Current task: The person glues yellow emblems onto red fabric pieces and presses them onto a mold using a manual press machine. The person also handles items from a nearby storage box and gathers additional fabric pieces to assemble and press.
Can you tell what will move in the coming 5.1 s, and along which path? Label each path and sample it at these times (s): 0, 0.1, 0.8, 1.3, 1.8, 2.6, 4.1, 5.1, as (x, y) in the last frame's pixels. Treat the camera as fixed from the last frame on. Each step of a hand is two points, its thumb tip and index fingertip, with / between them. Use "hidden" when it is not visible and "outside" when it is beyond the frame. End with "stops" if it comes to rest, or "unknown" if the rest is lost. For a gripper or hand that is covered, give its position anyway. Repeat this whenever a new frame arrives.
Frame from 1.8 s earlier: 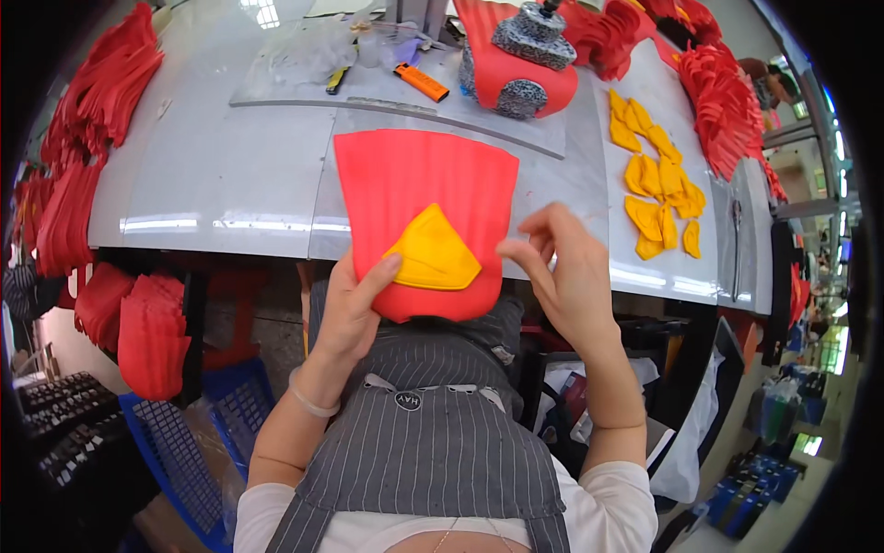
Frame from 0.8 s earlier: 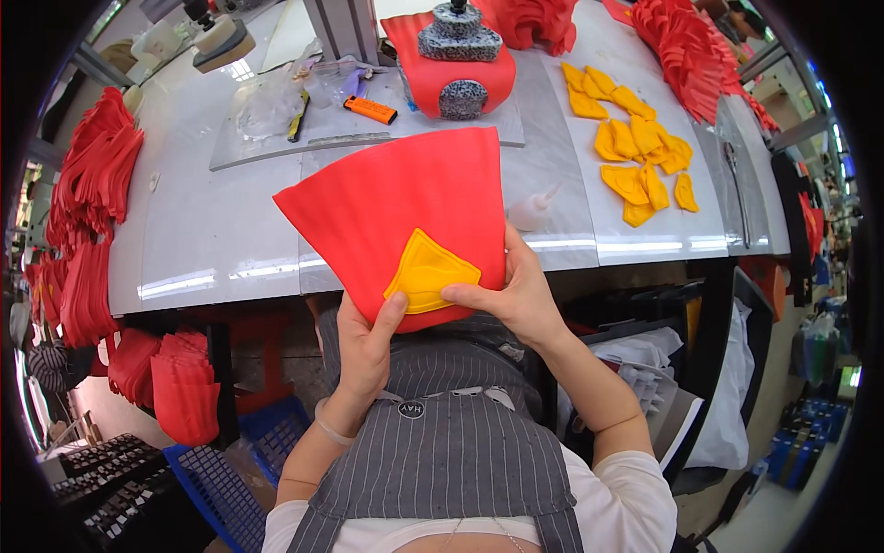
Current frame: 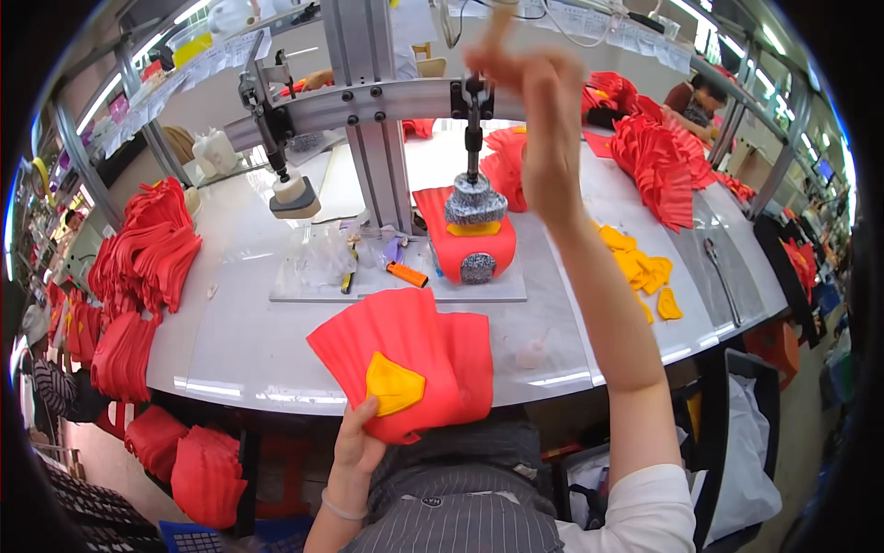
red fabric piece: (387, 357) (414, 347) (410, 315) (415, 304) (419, 294) (456, 264) (479, 232) (479, 249)
yellow emblem: (394, 384) (419, 378) (417, 342) (420, 329) (423, 317) (456, 279) (485, 228) hidden
red fabric piece with yellow emblem: (467, 238) (467, 238) (478, 235) (488, 231) (576, 135) (546, 141) hidden hidden
press lever with white handle: (497, 28) outside (485, 205) stops
left hand: (375, 398)/(378, 368) (394, 394)/(397, 359) (396, 350)/(395, 321) unknown
right hand: (535, 77)/(507, 64) outside (488, 238)/(507, 203) (513, 233)/(529, 204) (607, 139)/(604, 124) (556, 142)/(564, 148) (514, 247)/(525, 231) (486, 214)/(479, 194)

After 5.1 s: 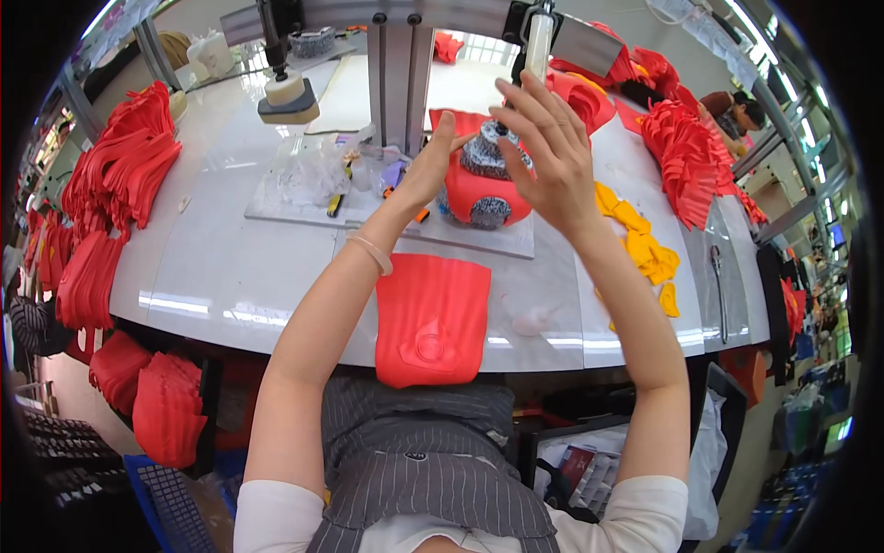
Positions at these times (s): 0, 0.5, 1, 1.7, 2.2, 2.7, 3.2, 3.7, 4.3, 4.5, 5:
red fabric piece: (431, 319) (431, 319) (427, 332) (447, 307) (443, 306) (443, 309) (414, 314) (412, 335) (400, 347) stops
yellow emblem: (584, 218) (584, 218) (584, 218) (584, 218) (584, 218) (584, 218) (584, 218) (590, 211) (434, 387) (419, 385) (417, 384)
translucent glue bottle: (532, 322) (532, 322) (526, 329) (560, 337) (538, 337) (560, 334) (506, 323) (514, 331) stops
left hand: (445, 113)/(456, 120) (384, 380)/(359, 329) (417, 393)/(400, 345) (437, 356)/(427, 320) (439, 358)/(422, 317) (439, 362)/(422, 317) (399, 359)/(406, 319) (392, 381)/(401, 342) (391, 406)/(396, 378) (390, 411)/(394, 382) (391, 414)/(394, 386)
right hand: (505, 134)/(504, 104) (557, 309)/(548, 283) (516, 338)/(517, 315) (565, 337)/(555, 315) (524, 341)/(529, 329) (550, 335)/(550, 322) (522, 341)/(528, 310) (592, 225)/(596, 216) (446, 393)/(445, 364) (428, 390)/(425, 365) (423, 387)/(422, 367)

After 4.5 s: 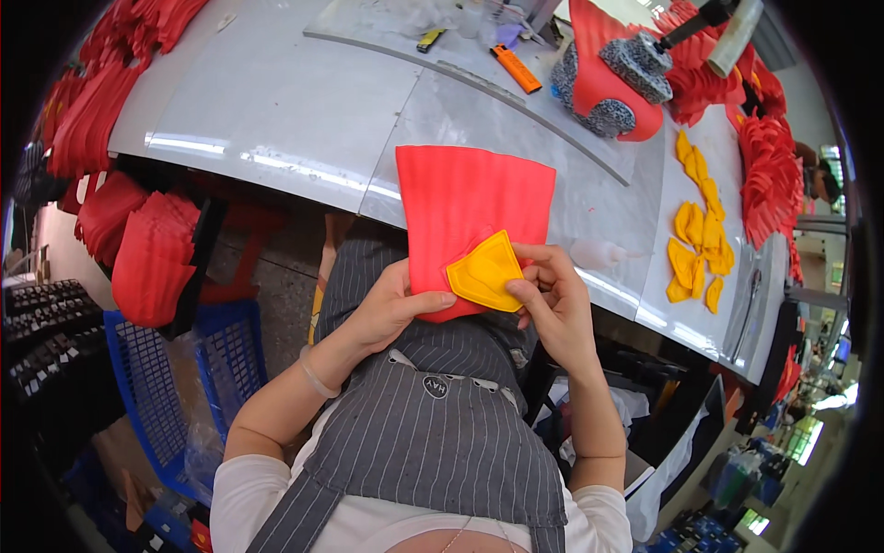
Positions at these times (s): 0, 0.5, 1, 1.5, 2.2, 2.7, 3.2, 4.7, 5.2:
yellow emblem: hidden hidden hidden hidden hidden (712, 80) (642, 67) hidden hidden
red fabric piece: (472, 218) (477, 211) (461, 219) (457, 206) (418, 139) (463, 142) (455, 114) (559, 82) (584, 115)
yellow emblem: (486, 272) (482, 271) (473, 269) (493, 260) (462, 184) (539, 184) (512, 140) (621, 94) (640, 121)
left hand: (453, 297)/(462, 260) (456, 302)/(464, 265) (441, 275)/(455, 251) (462, 283)/(466, 248) (411, 203)/(432, 158) (483, 185)/(498, 147) (472, 145)/(482, 117) (598, 78)/(589, 70) (621, 110)/(611, 107)
right hand: (511, 283)/(513, 251) (507, 278)/(511, 253) (510, 316)/(532, 275) (519, 287)/(536, 232) (758, 119)/(762, 112) unknown

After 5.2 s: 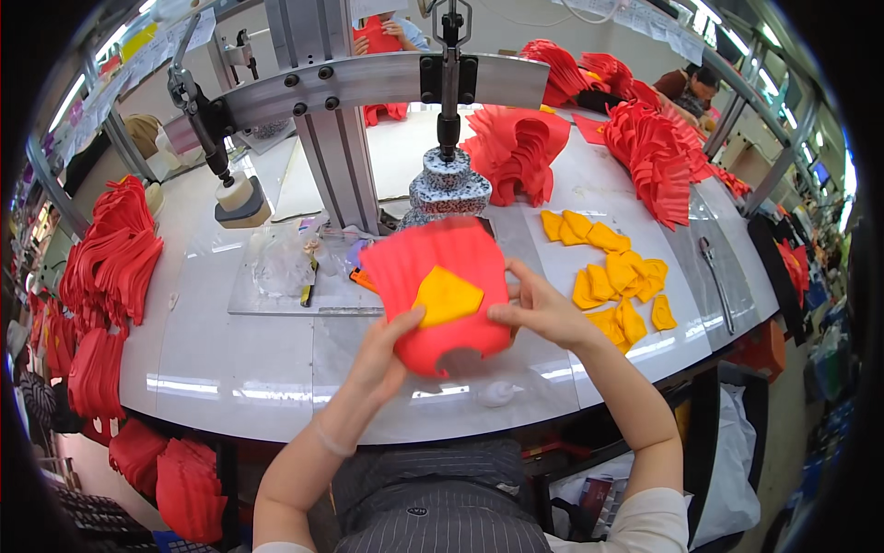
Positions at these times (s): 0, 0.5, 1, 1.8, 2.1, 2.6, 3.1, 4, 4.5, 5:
red fabric piece: (439, 293) (445, 240) stops
yellow emblem: (447, 297) (454, 229) (449, 232) hidden hidden hidden hidden hidden hidden hidden
stack of red fabric pieces with emblems: (517, 152) (517, 152) (517, 152) (517, 152) (517, 152) (514, 159) (486, 144) (408, 152) (387, 163) (385, 159)
left hand: (419, 310)/(428, 297) (433, 234)/(392, 213) (439, 255)/(398, 224) (373, 191)/(402, 189) (392, 151)/(418, 151) (491, 124)/(482, 120) (470, 128)/(460, 123) (384, 162)/(379, 153) (393, 209)/(402, 170) (307, 253)/(309, 232)
right hand: (487, 319)/(480, 276) (482, 240)/(494, 222) (511, 198)/(527, 186) (408, 206)/(394, 186) (532, 172)/(541, 152) (545, 149)/(532, 162) (519, 126)/(496, 128) (423, 138)/(424, 143) (378, 136)/(373, 126) (386, 140)/(392, 125)

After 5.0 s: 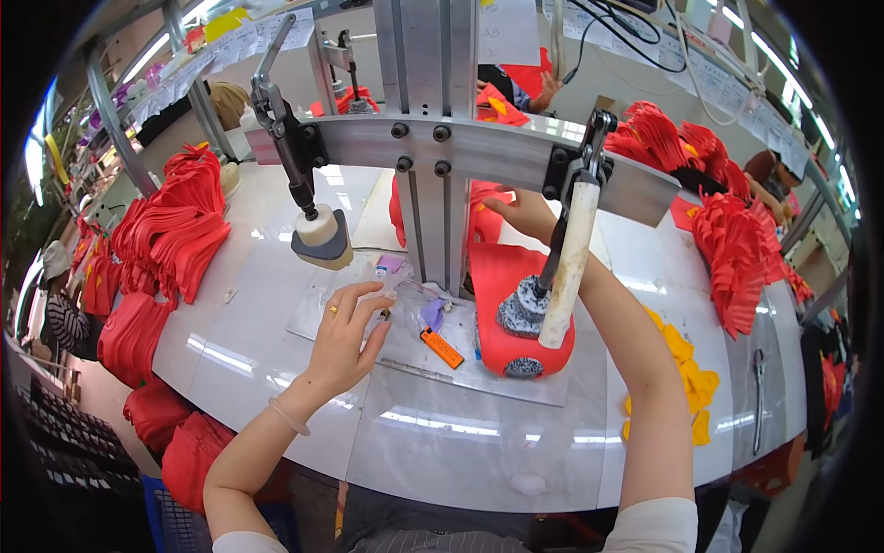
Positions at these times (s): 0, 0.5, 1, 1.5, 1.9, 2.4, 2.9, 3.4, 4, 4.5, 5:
stack of red fabric pieces with emblems: (477, 210) (433, 186) stops
left hand: (381, 323)/(388, 304) (375, 416)/(378, 394) (175, 420)/(171, 408) (135, 370)/(134, 373) (131, 357)/(131, 363) (146, 364)/(151, 361) (175, 389)/(181, 382) (154, 424)/(156, 417) (131, 400)/(142, 404) (125, 392)/(137, 389) unknown
right hand: (484, 201)/(493, 183) (602, 354)/(604, 335) outside (262, 494)/(230, 460) (265, 482)/(235, 442) (301, 465)/(275, 427) (329, 485)/(317, 461) (305, 465)/(300, 456) (293, 485)/(259, 468) (283, 473)/(248, 450) (290, 479)/(260, 453)

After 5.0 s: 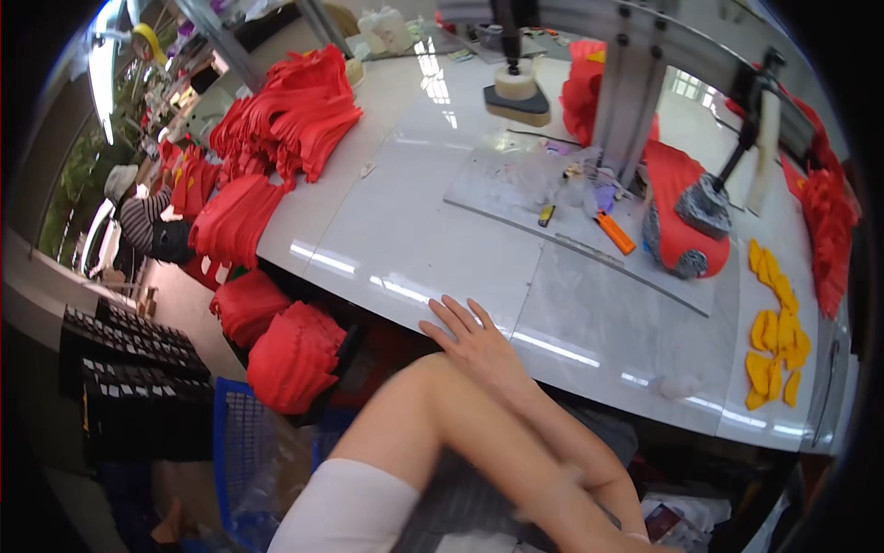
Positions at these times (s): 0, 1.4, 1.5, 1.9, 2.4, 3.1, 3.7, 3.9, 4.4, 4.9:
right hand: (458, 355)/(434, 320) (582, 401)/(590, 379) (596, 424)/(609, 406) (629, 460)/(642, 448) (637, 473)/(649, 464) (650, 505)/(659, 498) (648, 490)/(654, 482) (654, 494)/(661, 483) outside outside

